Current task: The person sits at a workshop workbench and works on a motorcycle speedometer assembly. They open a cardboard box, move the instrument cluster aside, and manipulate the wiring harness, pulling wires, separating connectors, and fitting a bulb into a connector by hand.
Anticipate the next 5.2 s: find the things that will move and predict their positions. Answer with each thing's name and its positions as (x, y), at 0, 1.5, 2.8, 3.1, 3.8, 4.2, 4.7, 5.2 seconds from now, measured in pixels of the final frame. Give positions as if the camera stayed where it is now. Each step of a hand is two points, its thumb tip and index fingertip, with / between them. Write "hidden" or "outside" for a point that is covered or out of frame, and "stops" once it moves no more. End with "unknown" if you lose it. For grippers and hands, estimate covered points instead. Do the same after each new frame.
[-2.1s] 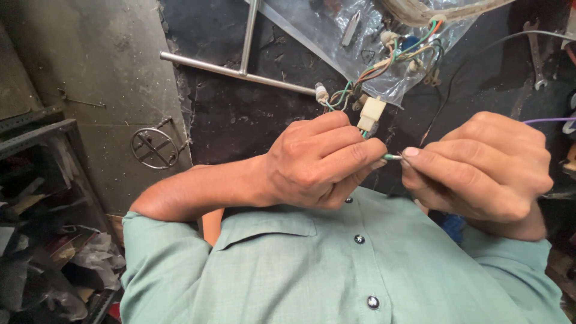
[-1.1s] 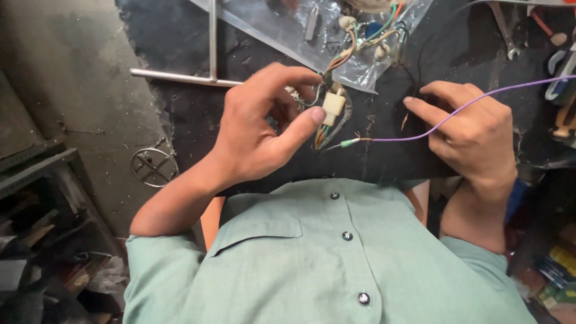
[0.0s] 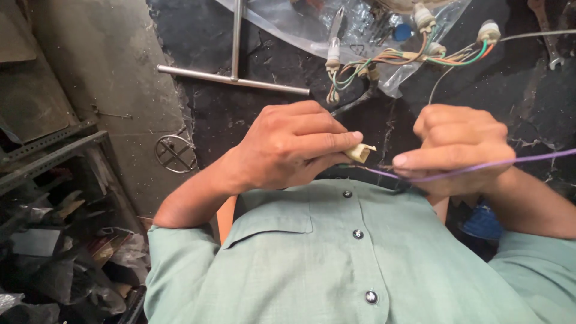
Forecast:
wiring harness with cream connector and bulb sockets: (371, 65) (374, 66) (375, 70) (376, 72) stops
thin grey-black wire: (443, 76) (455, 86) (471, 78) (471, 80) (471, 84) (471, 83) (469, 84) (467, 85)
left hand: (348, 159)/(362, 138) (356, 165)/(368, 143) (354, 168)/(371, 146) stops
right hand: (394, 165)/(400, 155) (374, 163)/(390, 152) (378, 165)/(392, 153) (376, 169)/(391, 155) (378, 162)/(388, 155) (381, 167)/(385, 158) stops

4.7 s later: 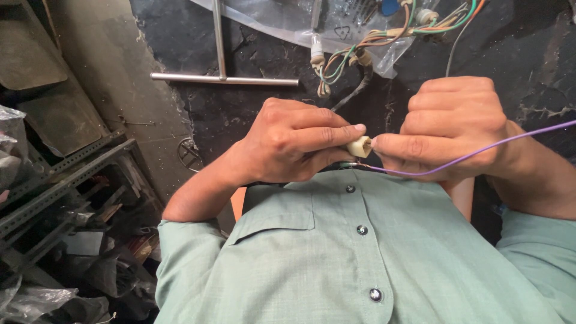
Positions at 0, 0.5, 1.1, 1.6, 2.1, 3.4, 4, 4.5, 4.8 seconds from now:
wiring harness with cream connector and bulb sockets: (360, 50) (359, 51) (360, 52) (383, 61) (392, 68) (392, 74) stops
thin grey-black wire: (455, 45) (453, 46) (453, 51) (463, 61) (465, 70) (465, 79) (464, 80) stops
left hand: (350, 155)/(362, 132) (349, 157)/(362, 132) (351, 157)/(363, 133) (352, 170)/(368, 147) (355, 173)/(372, 149) stops
right hand: (377, 150)/(380, 138) (376, 151)/(380, 138) (373, 150)/(380, 140) (384, 163)/(387, 150) (387, 172)/(390, 159) (381, 172)/(391, 161) (378, 175)/(386, 164) (382, 182)/(389, 166) (378, 178)/(384, 170)

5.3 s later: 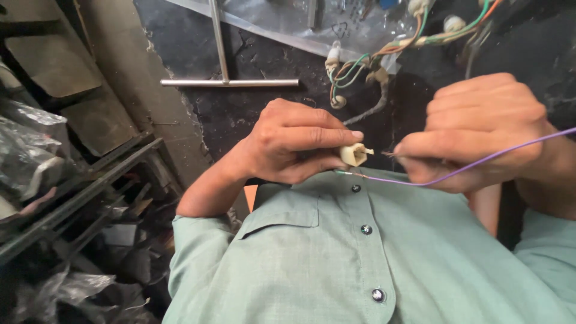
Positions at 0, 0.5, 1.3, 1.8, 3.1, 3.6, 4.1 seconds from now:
wiring harness with cream connector and bulb sockets: (376, 63) (338, 57) (286, 68) (314, 73) (355, 96) (349, 101) (347, 97)
thin grey-black wire: (472, 52) (542, 12) (528, 7) outside outside outside outside
left hand: (347, 162)/(358, 137) (317, 136)/(317, 105) (289, 151)/(291, 91) (312, 150)/(305, 96) (397, 64)/(392, 9) (393, 71)/(403, 21) (393, 52)/outside
right hand: (405, 149)/(406, 142) (435, 164)/(427, 149) (405, 124)/(401, 114) (531, 11)/(550, 0) (536, 5)/outside outside outside

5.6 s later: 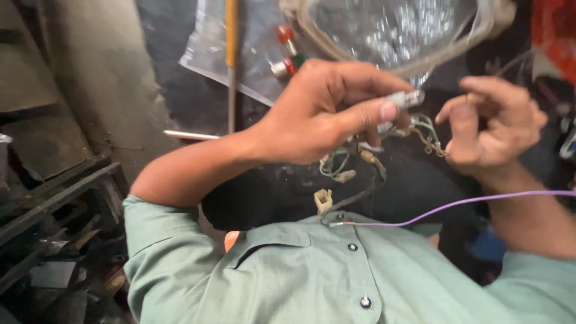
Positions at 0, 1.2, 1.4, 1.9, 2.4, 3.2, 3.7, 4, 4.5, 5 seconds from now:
wiring harness with cream connector and bulb sockets: (360, 151) (336, 170) (336, 169) (325, 178) (324, 182) (326, 183) (337, 170) (350, 137) (351, 142) (347, 142)
thin grey-black wire: (513, 61) (497, 84) (503, 83) (504, 84) (495, 91) (486, 112) (529, 90) (565, 73) outside outside
left hand: (393, 111)/(414, 95) (348, 123)/(375, 86) (352, 124)/(376, 75) (352, 127)/(368, 57) (351, 136)/(373, 77) (355, 138)/(375, 68) (366, 114)/(384, 60) (379, 65)/(397, 26) (384, 67)/(399, 25) (389, 82)/(402, 28)
right hand: (460, 99)/(472, 82) (427, 112)/(434, 93) (430, 113)/(436, 93) (434, 109)/(447, 76) (430, 115)/(425, 100) (387, 149)/(390, 126) (396, 150)/(397, 135) (434, 125)/(425, 116) (442, 109)/(451, 97) (450, 96)/(466, 73)

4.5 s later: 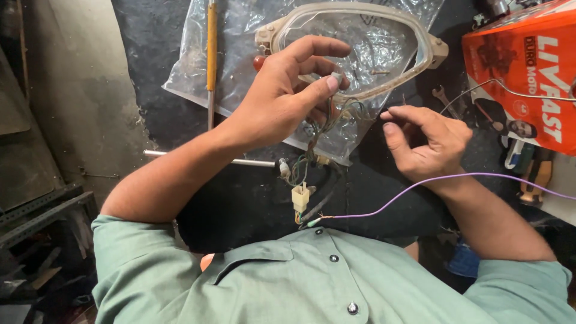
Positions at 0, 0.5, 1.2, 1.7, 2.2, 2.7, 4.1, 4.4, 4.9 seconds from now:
wiring harness with cream connector and bulb sockets: (311, 148) (308, 149) (312, 176) (310, 175) (307, 173) (307, 174) (308, 165) stops
thin grey-black wire: (477, 86) (485, 88) (474, 88) (460, 82) (458, 81) (453, 71) (431, 88) stops
left hand: (335, 81)/(345, 47) (340, 93)/(347, 49) (345, 121)/(368, 106) (347, 119)/(357, 99) (351, 118)/(354, 94) (349, 121)/(354, 94) (343, 104)/(343, 75) stops
right hand: (389, 120)/(395, 109) (395, 108)/(406, 89) (386, 116)/(392, 105) (386, 133)/(390, 128) (377, 133)/(381, 127) (381, 130)/(385, 128) (378, 143)/(381, 142) (361, 150)/(365, 146) (358, 139)/(361, 137)

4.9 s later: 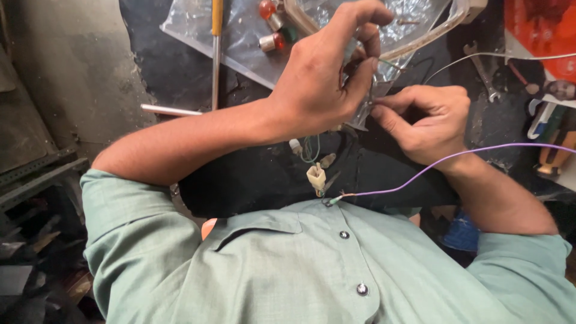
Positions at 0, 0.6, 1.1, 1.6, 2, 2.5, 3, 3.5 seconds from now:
wiring harness with cream connector and bulb sockets: (322, 133) (325, 136) (320, 131) (318, 126) (316, 84) (309, 107) (276, 116) (276, 116)
purple wire: (455, 156) (455, 156) (455, 156) (455, 156) (467, 128) (539, 152) (438, 119) (450, 143)
left hand: (371, 59)/(378, 17) (377, 65)/(387, 24) (366, 54)/(372, 11) (367, 56)/(363, 14) (362, 175)/(331, 123) (315, 198)/(311, 187) (307, 142)/(237, 136) (304, 113)/(241, 119)
right hand: (377, 107)/(381, 104) (386, 105)/(391, 106) (418, 150)/(417, 122) (441, 247)/(429, 213) (368, 171)/(370, 157) (429, 143)/(420, 141) (435, 131)/(443, 122) (434, 144)/(454, 123)

